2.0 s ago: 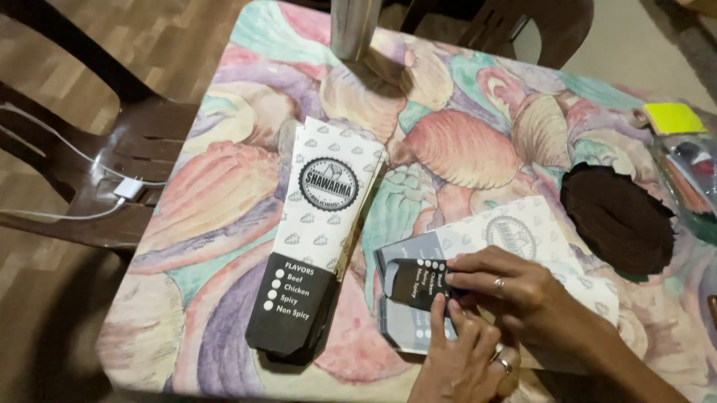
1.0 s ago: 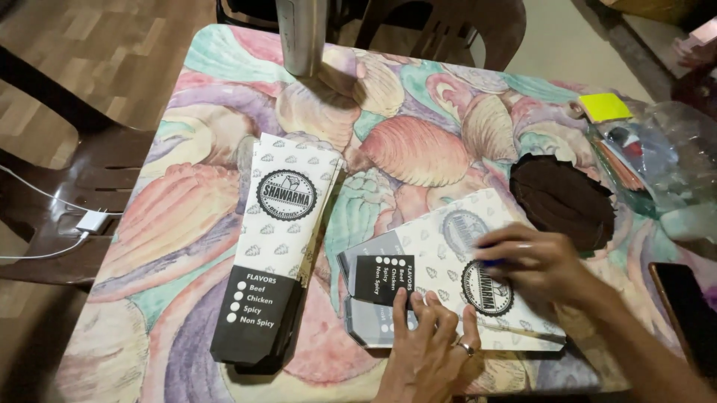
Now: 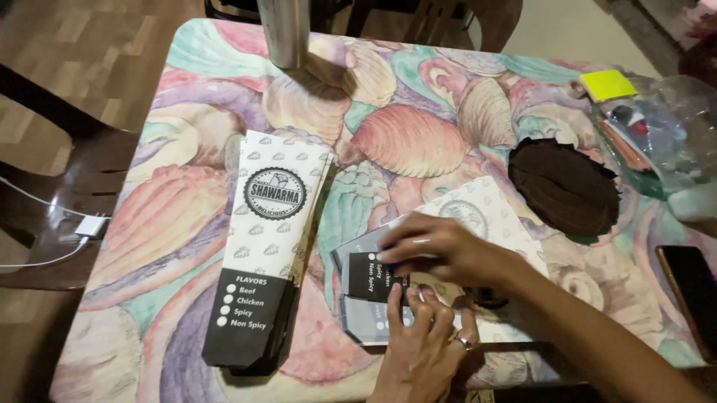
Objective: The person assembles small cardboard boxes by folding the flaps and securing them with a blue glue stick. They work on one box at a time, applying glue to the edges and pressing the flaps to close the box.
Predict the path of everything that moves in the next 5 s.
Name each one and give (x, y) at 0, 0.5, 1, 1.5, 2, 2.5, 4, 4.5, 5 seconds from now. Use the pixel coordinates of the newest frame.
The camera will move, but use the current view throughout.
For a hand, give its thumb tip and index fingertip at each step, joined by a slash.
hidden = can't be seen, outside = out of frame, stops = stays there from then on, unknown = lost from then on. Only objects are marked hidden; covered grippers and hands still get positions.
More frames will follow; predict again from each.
blue plastic cap: (389, 262) (530, 246) (367, 268) (561, 252) (560, 311) (587, 295) stops
left hand: (449, 338)/(468, 311) (445, 351)/(452, 318) (446, 342)/(464, 316) (460, 390)/(466, 297) (430, 326)/(460, 296) (466, 364)/(462, 301) (431, 326)/(450, 308) (429, 326)/(452, 309) (435, 327)/(454, 307)
right hand: (397, 272)/(381, 260) (529, 266)/(520, 244) (373, 271)/(352, 266) (552, 265)/(549, 245) (548, 330)/(548, 306) (553, 335)/(557, 318) (550, 332)/(558, 316) (543, 333)/(546, 318) (534, 332)/(538, 327)

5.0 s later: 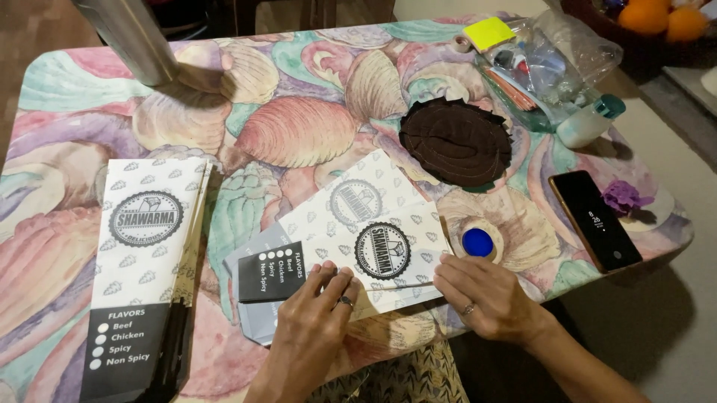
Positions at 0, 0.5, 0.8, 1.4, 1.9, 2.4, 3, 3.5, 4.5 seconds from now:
blue plastic cap: (477, 242) (477, 242) (477, 242) (475, 237) (295, 254) (258, 260) (412, 214) (229, 277) (477, 215)
printed shawarma paper sleeve: (350, 259) (350, 260) (349, 259) (345, 258) (338, 265) (330, 261) (338, 262) (339, 260) (322, 245)
left hand: (345, 307)/(355, 284) (343, 302)/(355, 282) (359, 310)/(359, 291) (381, 322)/(376, 283) (390, 315)/(381, 285) (386, 317)/(377, 292) (390, 315)/(381, 285) (375, 323)/(382, 302) (329, 255)/(365, 227)
right hand: (436, 288)/(436, 282) (441, 284)/(436, 277) (435, 288)/(437, 280) (472, 253)/(474, 245) (327, 253)/(310, 260) (291, 272)/(271, 259) (436, 230)/(419, 218) (256, 278)/(233, 277) (478, 227)/(474, 205)

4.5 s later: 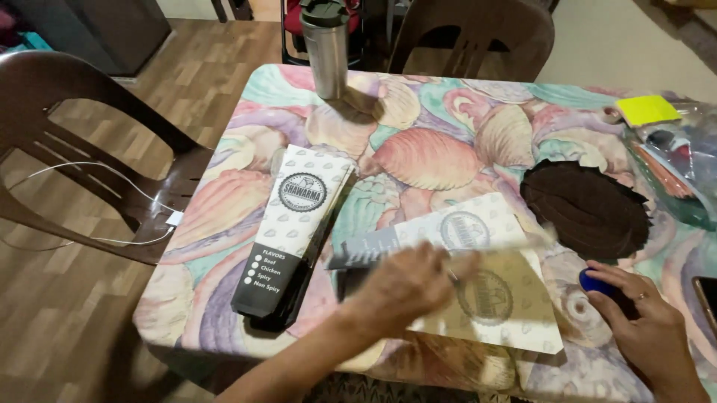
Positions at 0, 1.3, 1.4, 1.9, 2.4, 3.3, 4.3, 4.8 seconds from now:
printed shawarma paper sleeve: (443, 251) (294, 225) (294, 226) (299, 225) (298, 224) (290, 230) stops
printed shawarma paper sleeve: (465, 280) (465, 280) (465, 280) (465, 280) (465, 280) (434, 265) (430, 257) (421, 246)
left hand: (437, 266)/(480, 251) (314, 243)/(288, 226) (328, 247)/(287, 226) (327, 250)/(292, 229) (326, 250)/(293, 231) (400, 321)/(404, 318) (372, 319)/(363, 312) (366, 304)/(353, 313)
right hand: (590, 296)/(591, 274) (597, 292)/(604, 269) (593, 298)/(602, 274) (476, 340)/(479, 321) (478, 340)/(479, 319) (469, 336)/(468, 324) (415, 342)/(417, 320) (415, 318)/(422, 319)

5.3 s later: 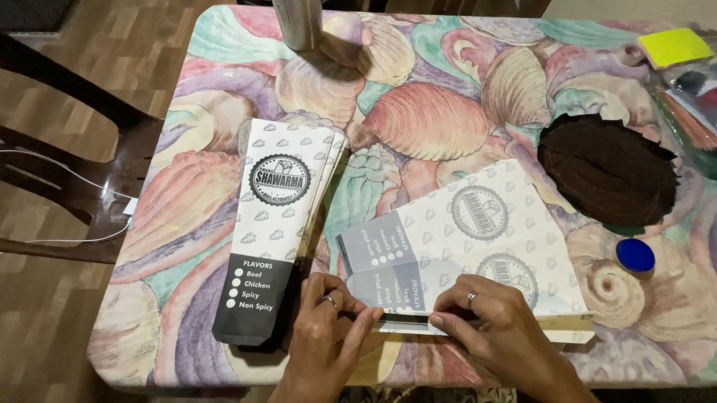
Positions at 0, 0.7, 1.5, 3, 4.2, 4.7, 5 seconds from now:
blue plastic cap: (635, 255) (635, 255) (635, 255) (635, 255) (594, 320) (578, 315) (505, 320)
left hand: (374, 307)/(357, 316) (408, 340)/(401, 323) (464, 358)/(456, 315) (479, 374)/(472, 305) (445, 323)/(472, 295) (416, 311)/(470, 293) (456, 331)/(469, 297)
right hand: (432, 315)/(438, 315) (435, 316)/(449, 315) (468, 316)/(475, 314) (529, 315)/(541, 315) (575, 335)/(580, 311) (556, 333)/(565, 310) (484, 338)/(495, 312)

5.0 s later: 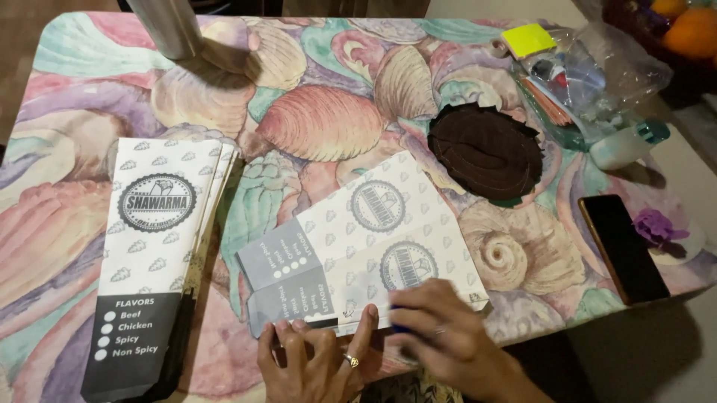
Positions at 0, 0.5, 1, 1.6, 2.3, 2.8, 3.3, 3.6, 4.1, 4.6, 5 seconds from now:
blue plastic cap: (403, 321) (418, 311) (332, 322) (306, 327) (275, 325) (276, 323) (211, 339) stops
printed shawarma paper sleeve: (363, 247) (358, 249) (351, 254) (350, 260) (355, 257) (357, 256) (359, 254) (360, 253) (354, 262) (361, 257) (357, 255)
left hand: (363, 341)/(368, 306) (339, 335)/(366, 305) (338, 356)/(320, 320) (322, 350)/(329, 322) (312, 331)/(296, 329) (318, 330)/(305, 324) (254, 346)/(264, 315) (292, 345)/(292, 341) (304, 319)/(297, 321) (341, 362)/(329, 340) (356, 352)/(335, 322)
right hand: (387, 343)/(392, 316) (409, 331)/(409, 307) (337, 346)/(334, 317) (313, 356)/(303, 292) (382, 329)/(379, 316) (385, 329)/(383, 315) (380, 332)/(377, 314) (380, 328)/(375, 314) (372, 324)/(373, 319) (408, 290)/(407, 286) (368, 314)/(365, 305)

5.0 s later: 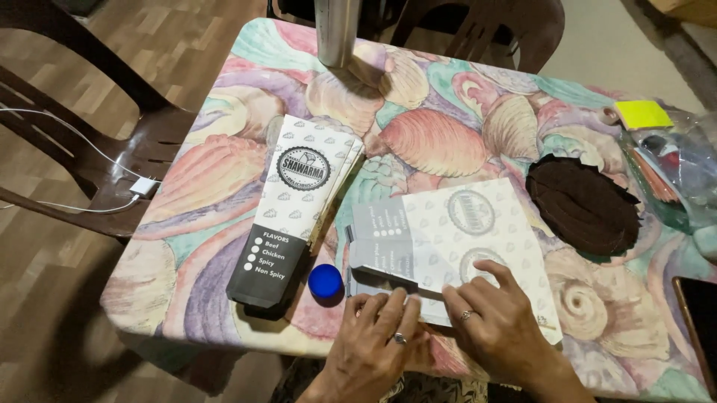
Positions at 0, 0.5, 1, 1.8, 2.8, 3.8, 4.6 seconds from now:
printed shawarma paper sleeve: (448, 249) (441, 253) (434, 256) (443, 267) stops
left hand: (427, 331)/(416, 298) (439, 331)/(414, 283) (430, 328)/(406, 284) (377, 291)/(379, 281) (373, 297)/(379, 281) (385, 301)/(378, 305) (383, 300)/(386, 297)
right hand: (445, 302)/(444, 293) (438, 210)/(437, 200) (458, 235)/(448, 231) (421, 302)/(418, 289) (528, 331)/(525, 318) (528, 330)/(531, 309) (538, 333)/(530, 314)

